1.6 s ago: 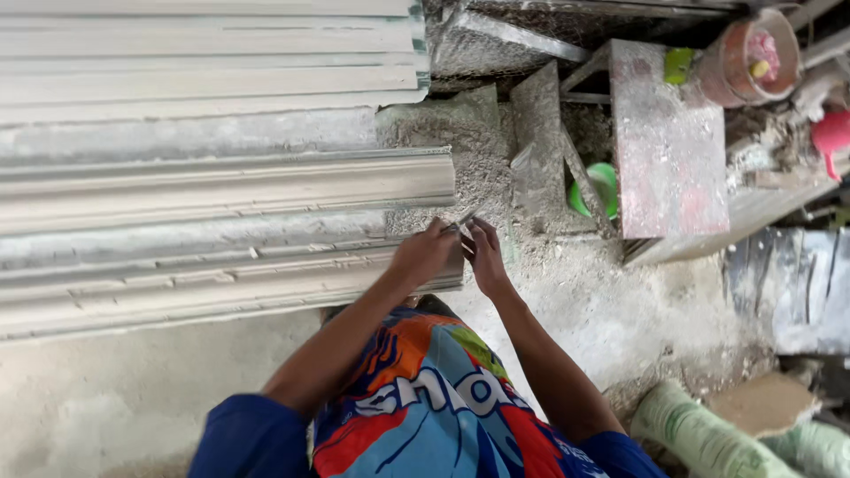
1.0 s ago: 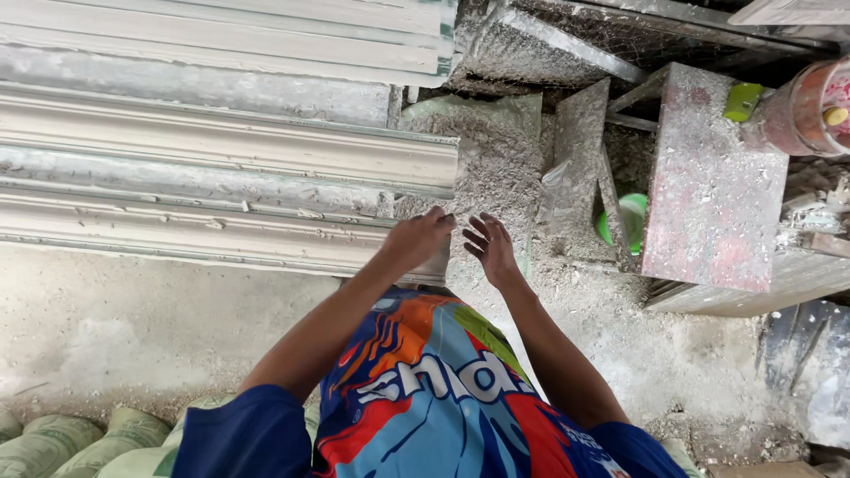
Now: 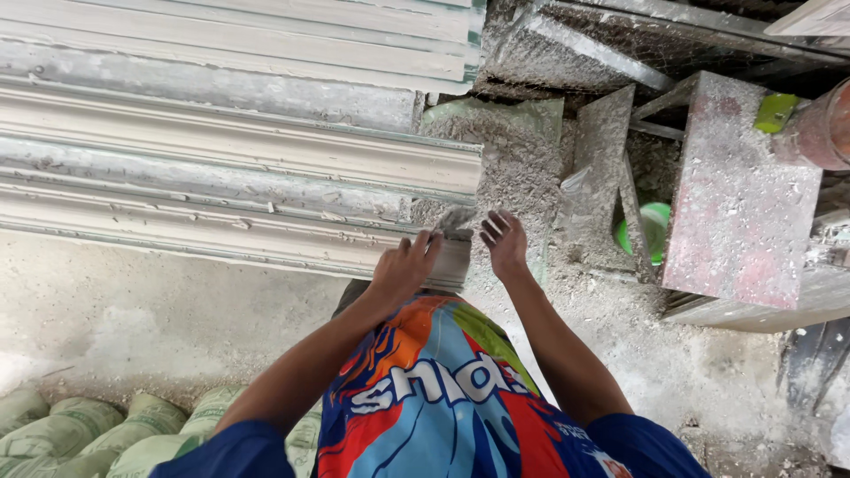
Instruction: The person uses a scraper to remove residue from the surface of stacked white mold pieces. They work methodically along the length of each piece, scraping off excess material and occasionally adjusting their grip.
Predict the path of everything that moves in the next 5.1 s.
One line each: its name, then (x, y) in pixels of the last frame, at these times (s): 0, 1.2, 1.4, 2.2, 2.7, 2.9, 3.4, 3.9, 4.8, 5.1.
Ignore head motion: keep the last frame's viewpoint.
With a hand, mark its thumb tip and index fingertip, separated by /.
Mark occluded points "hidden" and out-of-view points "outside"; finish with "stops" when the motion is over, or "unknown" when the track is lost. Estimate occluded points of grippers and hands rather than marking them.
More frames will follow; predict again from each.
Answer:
metal scraper with purple handle: (445, 227) (121, 316) outside outside outside outside outside outside outside outside
left hand: (418, 271)/(438, 238) (137, 345)/(123, 332) outside outside outside outside outside outside outside outside
right hand: (509, 214)/(500, 209) (388, 195)/(389, 183) (194, 203)/(196, 191) outside outside outside outside outside outside outside

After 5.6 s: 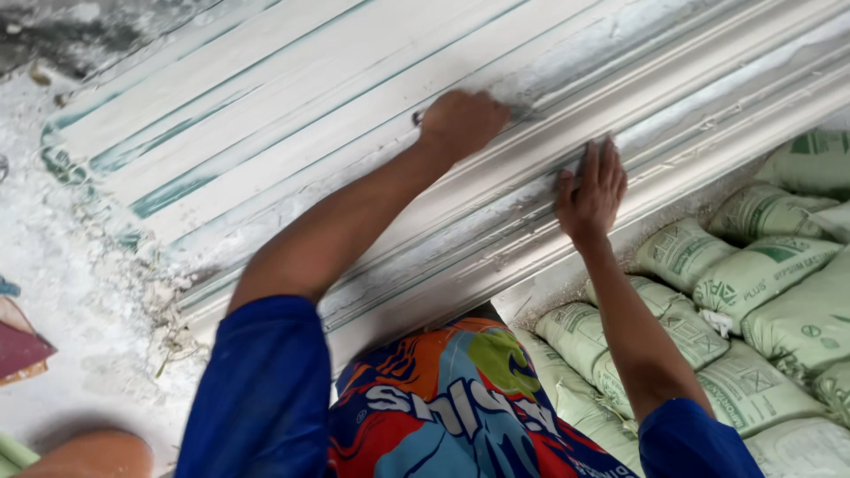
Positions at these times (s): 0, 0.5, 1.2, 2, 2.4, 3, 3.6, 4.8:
metal scraper with purple handle: (497, 114) (469, 132) (612, 59) outside outside outside outside outside
left hand: (486, 122)/(490, 122) (440, 145)/(449, 131) (607, 76)/(599, 56) outside outside outside outside outside
right hand: (563, 171)/(591, 142) (559, 172)/(596, 137) (816, 47)/outside outside outside outside outside outside

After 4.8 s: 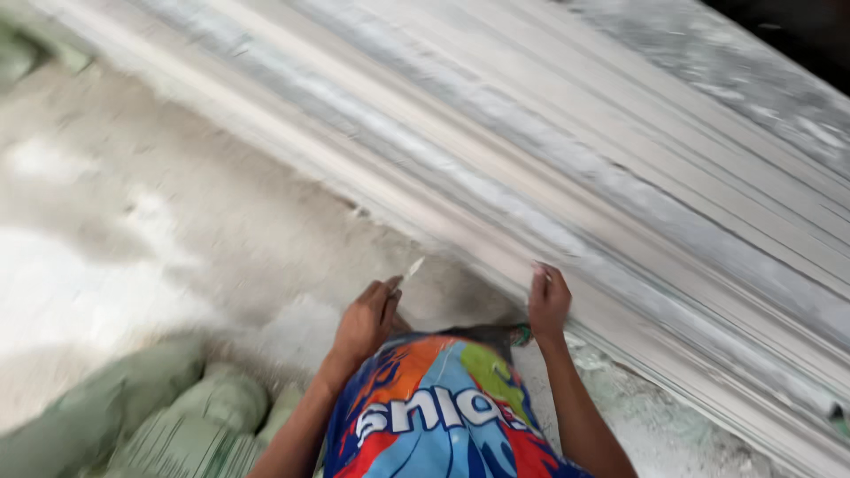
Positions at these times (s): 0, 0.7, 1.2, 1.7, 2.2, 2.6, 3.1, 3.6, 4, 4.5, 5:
metal scraper with purple handle: (402, 280) (175, 358) outside outside outside outside outside outside outside outside outside
left hand: (399, 296)/(401, 280) (172, 364)/(211, 370) outside outside outside outside outside outside outside outside outside
right hand: (539, 270)/(535, 265) (262, 339)/(296, 348) outside outside outside outside outside outside (103, 312)/(112, 292) (97, 313)/(104, 291) (94, 313)/(107, 292)

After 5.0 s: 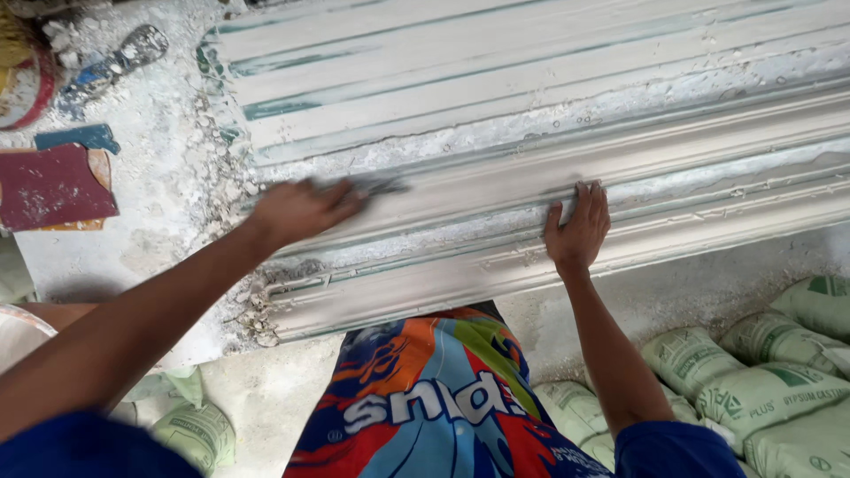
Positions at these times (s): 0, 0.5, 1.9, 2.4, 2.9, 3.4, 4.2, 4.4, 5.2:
metal scraper with purple handle: (359, 193) (348, 197) (561, 136) (530, 136) (536, 144) (545, 138) (485, 170) (556, 150) (599, 144)
left hand: (318, 210)/(357, 201) (318, 229)/(342, 205) (544, 154)/(562, 139) (519, 142)/(522, 131) (526, 155)/(524, 145) (525, 153)/(533, 135) (446, 189)/(482, 177) (515, 163)/(550, 153) (558, 167)/(597, 154)
right hand: (557, 206)/(579, 183) (557, 209)/(577, 184) (562, 206)/(580, 183) (561, 212)/(594, 181) (716, 176)/(748, 154) (723, 171)/(749, 154) stops

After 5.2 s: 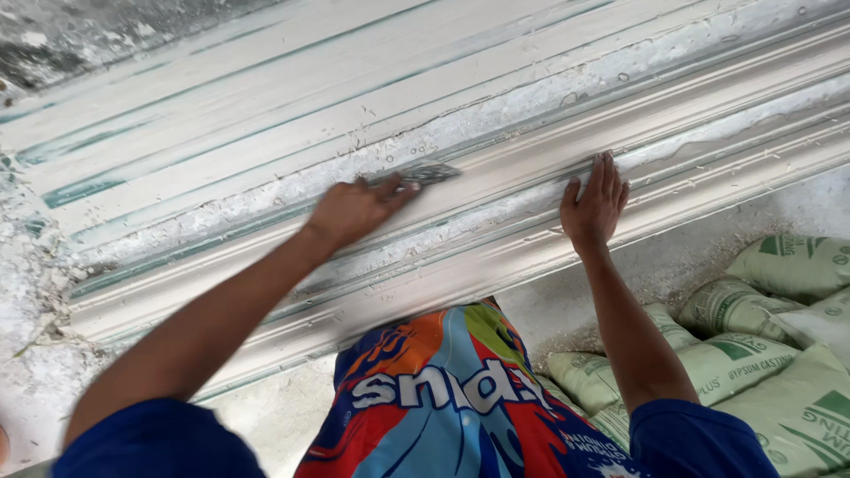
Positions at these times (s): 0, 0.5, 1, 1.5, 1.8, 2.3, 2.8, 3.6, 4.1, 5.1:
metal scraper with purple handle: (412, 179) (519, 142) (401, 171) (519, 121) (558, 111) (602, 91) (620, 115) (753, 64) (638, 81) (662, 106)
left hand: (374, 209)/(412, 189) (494, 162)/(519, 154) (372, 198)/(394, 181) (503, 142)/(513, 129) (545, 125)/(553, 110) (582, 105)/(592, 90) (576, 143)/(610, 122) (726, 91)/(747, 77) (625, 96)/(628, 79) (630, 139)/(660, 118)
right hand: (574, 183)/(598, 157) (572, 182)/(600, 156) (574, 184)/(598, 158) (572, 182)/(600, 158) (576, 184)/(600, 160) (565, 187)/(598, 157) (752, 127)/(791, 96) (781, 112)/(805, 88) (774, 112)/(807, 85) outside

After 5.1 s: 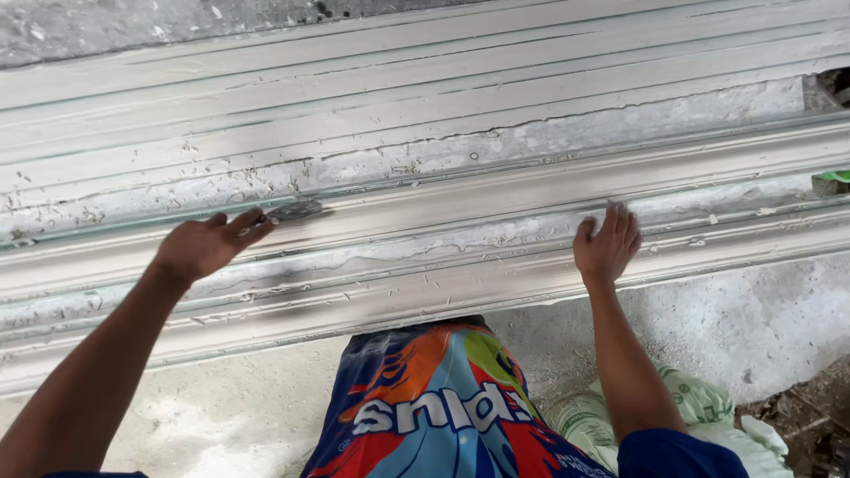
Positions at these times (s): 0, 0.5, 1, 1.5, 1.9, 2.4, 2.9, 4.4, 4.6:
metal scraper with purple handle: (279, 215) (518, 174) (364, 176) (546, 154) (445, 180) (582, 153) (619, 138) (645, 136) (682, 127)
left hand: (227, 241)/(267, 227) (491, 194)/(513, 181) (338, 191)/(353, 173) (524, 167)/(542, 159) (410, 197)/(432, 189) (563, 169)/(581, 160) (602, 148)/(609, 136) (632, 149)/(636, 136) (665, 143)/(673, 129)
right hand: (590, 222)/(610, 204) (595, 223)/(608, 203) (596, 221)/(596, 212) (602, 225)/(599, 218) (598, 220)/(600, 218) (599, 222)/(600, 217) (595, 217)/(614, 198) (790, 185)/(818, 165) (792, 187)/(817, 166)

